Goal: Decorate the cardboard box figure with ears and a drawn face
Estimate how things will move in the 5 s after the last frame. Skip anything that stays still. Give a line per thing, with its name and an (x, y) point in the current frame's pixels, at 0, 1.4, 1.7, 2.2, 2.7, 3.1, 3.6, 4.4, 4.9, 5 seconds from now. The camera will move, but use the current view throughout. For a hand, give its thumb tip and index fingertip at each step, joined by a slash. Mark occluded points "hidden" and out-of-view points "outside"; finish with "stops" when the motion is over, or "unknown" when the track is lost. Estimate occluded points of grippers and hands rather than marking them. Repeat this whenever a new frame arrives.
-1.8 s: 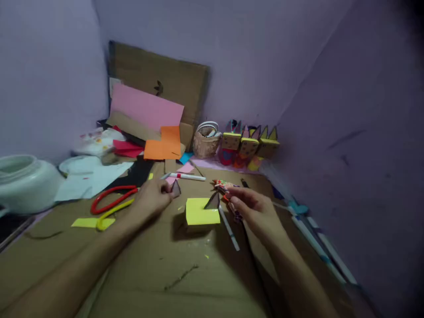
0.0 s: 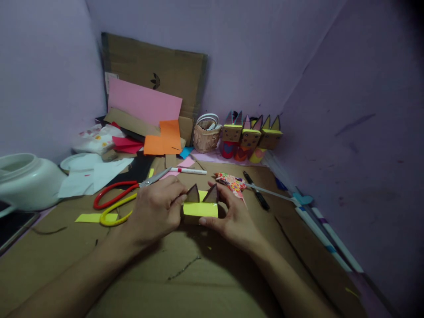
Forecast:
left hand: (181, 195)/(187, 200) (188, 196)/(191, 200) (187, 196)/(190, 202) (183, 198)/(191, 205) (181, 192)/(180, 184) (181, 199)/(188, 190) (196, 230)/(197, 196) (196, 228)/(195, 203) stops
right hand: (198, 221)/(205, 183) (199, 221)/(202, 192) (199, 220)/(202, 194) (198, 222)/(202, 194) (201, 221)/(204, 186) (224, 194)/(233, 172) (191, 203)/(185, 196) (192, 199)/(188, 200) stops

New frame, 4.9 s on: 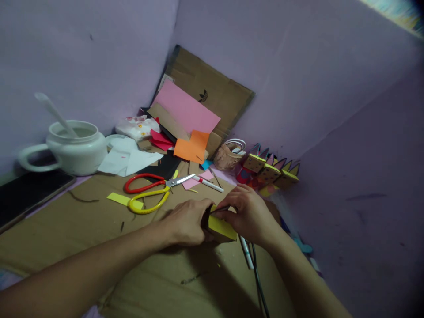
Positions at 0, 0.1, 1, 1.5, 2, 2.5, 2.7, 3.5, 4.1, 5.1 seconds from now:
small cardboard box with yellow top: (221, 226) (221, 226) (221, 227) (221, 227) (223, 226) (223, 226) (223, 226) (223, 226) (224, 226) (225, 207)
triangular cardboard ear: (221, 209) (221, 209) (221, 210) (221, 212) (221, 210) (222, 209) (221, 209) (222, 209) (219, 209) (220, 190)
triangular cardboard ear: hidden hidden hidden (237, 218) (239, 215) (238, 216) (238, 216) (239, 217) (240, 218) (239, 188)
left hand: (214, 241)/(214, 216) (215, 241)/(214, 216) (215, 240)/(215, 215) (209, 246)/(215, 215) (220, 213)/(218, 213) (219, 210)/(217, 217) (218, 209)/(216, 216) (220, 210)/(218, 217) (221, 219)/(219, 196) (223, 221)/(213, 192)
right hand: (217, 210)/(214, 213) (218, 211)/(214, 213) (218, 212)/(214, 213) (251, 202)/(252, 184) (240, 220)/(239, 220) (238, 220)/(238, 223) (238, 220)/(237, 223) (239, 220)/(239, 225) (238, 228)/(239, 208) (245, 248)/(235, 202)

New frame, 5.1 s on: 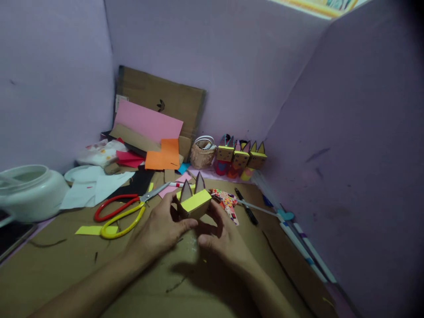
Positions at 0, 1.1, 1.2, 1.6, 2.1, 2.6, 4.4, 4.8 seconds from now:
small cardboard box with yellow top: (195, 205) (215, 205) (213, 208) (202, 220) (187, 232) (191, 222) (208, 215) (202, 227)
triangular cardboard ear: (186, 191) (231, 206) (220, 216) (196, 229) (177, 241) (187, 262) (200, 239) hidden
triangular cardboard ear: (199, 184) (224, 186) (219, 193) (200, 206) (194, 226) hidden (225, 247) (219, 265)
left hand: (196, 219)/(185, 194) (190, 205)/(187, 199) (192, 206)/(193, 205) (194, 212)/(196, 203) (183, 223)/(195, 211) (183, 207)/(185, 191) unknown
right hand: (203, 238)/(200, 198) (208, 224)/(217, 196) (201, 227)/(217, 196) (191, 243)/(209, 200) (200, 244)/(191, 210) (197, 241)/(201, 203) (218, 221)/(207, 201) (207, 239)/(201, 206)

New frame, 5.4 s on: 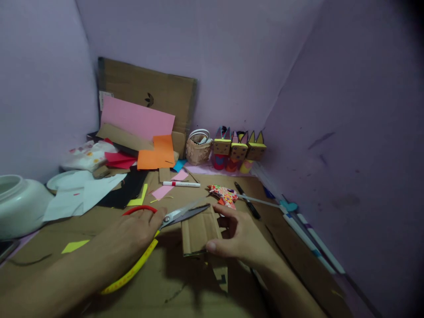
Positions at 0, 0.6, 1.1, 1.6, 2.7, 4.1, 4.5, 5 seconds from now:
small cardboard box with yellow top: (201, 231) (200, 236) (195, 244) (200, 227) (188, 244) (190, 215) (195, 222) (195, 223)
triangular cardboard ear: hidden hidden hidden hidden hidden (180, 210) (185, 227) (187, 208)
triangular cardboard ear: (221, 275) (222, 280) (218, 291) (223, 268) (202, 289) (198, 190) (206, 209) (205, 208)
scissors with red and yellow handles: (149, 236) (147, 236) (155, 242) (128, 208) (112, 217) stops
left hand: (141, 230)/(165, 218) (148, 233)/(164, 228) (150, 235)/(164, 229) (127, 204)/(128, 202) (176, 216)/(180, 215) (186, 227)/(188, 202) (175, 236)/(181, 200) (182, 208)/(187, 215)
right hand: (205, 249)/(198, 209) (202, 257)/(195, 214) (197, 263)/(192, 224) (209, 240)/(197, 211) (194, 281)/(191, 214) (219, 199)/(209, 204) (197, 237)/(198, 205) (198, 235)/(197, 206)

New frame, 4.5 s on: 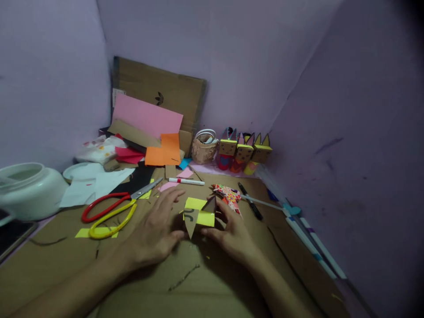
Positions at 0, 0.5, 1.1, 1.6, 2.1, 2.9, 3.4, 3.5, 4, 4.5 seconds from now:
triangular cardboard ear: (190, 221) (193, 203) (194, 202) (193, 202) (194, 203) (195, 203) (192, 204) (192, 204) (193, 201) (194, 200)
left hand: (180, 229)/(187, 195) (189, 203)/(193, 210) (189, 201)/(189, 211) (188, 201)/(190, 202) (193, 230)/(194, 192) (198, 231)/(192, 211) (194, 230)/(194, 199) (189, 216)/(189, 188) (191, 202)/(190, 205) (191, 202)/(190, 208)
right hand: (201, 231)/(203, 202) (202, 229)/(202, 202) (202, 229)/(201, 201) (201, 230)/(202, 201) (196, 210)/(199, 179) (195, 207)/(186, 186) (193, 208)/(191, 173) (201, 203)/(205, 167) (212, 205)/(211, 207) (212, 206)/(211, 208)

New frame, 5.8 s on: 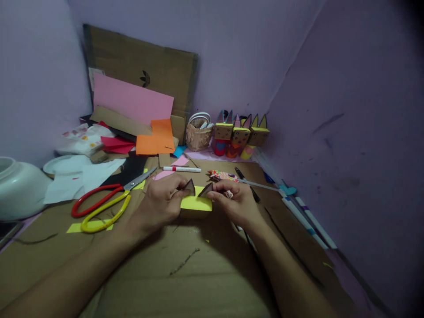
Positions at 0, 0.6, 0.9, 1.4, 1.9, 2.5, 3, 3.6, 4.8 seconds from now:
left hand: (185, 189)/(189, 194) (188, 189)/(192, 195) (185, 190)/(191, 197) (185, 192)/(188, 196) (168, 195)/(181, 180) (183, 191)/(184, 194) (184, 190)/(185, 195) (183, 191)/(185, 196) (175, 187)/(178, 182)
right hand: (209, 193)/(207, 195) (209, 192)/(208, 195) (208, 192)/(207, 195) (209, 193)/(207, 195) (220, 181)/(217, 183) (210, 193)/(211, 196) (210, 193)/(212, 197) (210, 194)/(212, 197) (210, 194)/(211, 193)

